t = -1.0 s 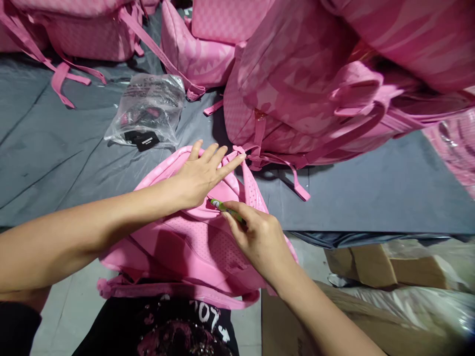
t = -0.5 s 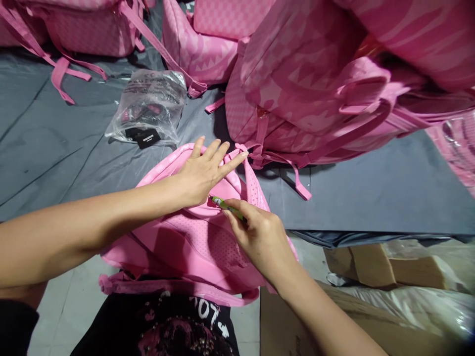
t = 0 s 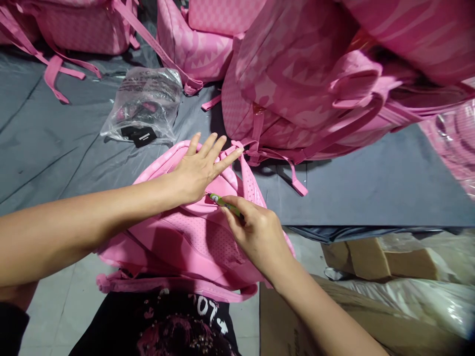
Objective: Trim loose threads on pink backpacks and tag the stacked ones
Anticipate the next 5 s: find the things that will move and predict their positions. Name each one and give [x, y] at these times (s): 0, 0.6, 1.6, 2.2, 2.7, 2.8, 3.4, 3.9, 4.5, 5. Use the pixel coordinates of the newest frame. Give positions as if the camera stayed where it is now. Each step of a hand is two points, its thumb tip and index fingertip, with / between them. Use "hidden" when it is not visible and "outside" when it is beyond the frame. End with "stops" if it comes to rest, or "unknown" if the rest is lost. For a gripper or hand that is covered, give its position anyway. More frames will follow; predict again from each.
green thread trimmer: [226, 205] [226, 205] [226, 204] [223, 203] [221, 202] [220, 201] [255, 221] [300, 223] [271, 146] [176, 121]
pink backpack with mesh back: [197, 229] [197, 230] [191, 227] [191, 226] [196, 229] [197, 229] [193, 232] [207, 241] [193, 217] [193, 217]
black hang tag: [144, 135] [144, 135] [144, 135] [144, 135] [144, 135] [144, 135] [144, 135] [144, 135] [144, 135] [131, 133]
left hand: [209, 189]/[239, 150] [207, 192]/[238, 149] [210, 192]/[238, 149] [207, 185]/[237, 150] [208, 183]/[236, 151] [208, 183]/[236, 152] [204, 189]/[237, 152] [192, 150]/[208, 130] [150, 144]/[153, 136] [116, 130]/[123, 135]
right hand: [226, 209]/[219, 202] [226, 209]/[220, 203] [226, 207]/[220, 201] [226, 206]/[217, 201] [221, 206]/[214, 202] [221, 206]/[214, 201] [258, 229]/[254, 220] [294, 241]/[289, 218] [267, 160]/[271, 147] [181, 120]/[178, 118]

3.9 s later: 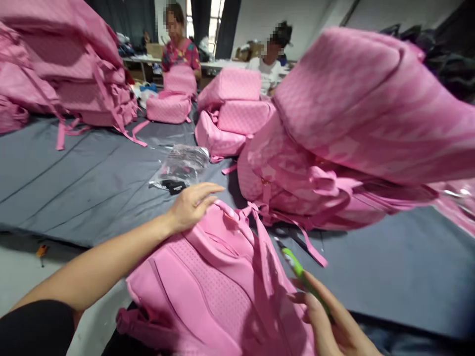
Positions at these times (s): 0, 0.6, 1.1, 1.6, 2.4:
green thread trimmer: [298, 270] [269, 203] [201, 176] [195, 178] [191, 184]
pink backpack with mesh back: [215, 287] [203, 257] stops
black hang tag: [176, 186] [176, 186] [166, 178] [172, 178] [223, 156]
left hand: [214, 199]/[225, 187] [176, 187]/[178, 181] [156, 175]/[159, 178] [169, 177]/[171, 182] [176, 182]/[178, 186]
right hand: [292, 283]/[288, 264] [266, 213]/[270, 204] [205, 176]/[202, 173] [199, 186]/[194, 180] [215, 164]/[218, 163]

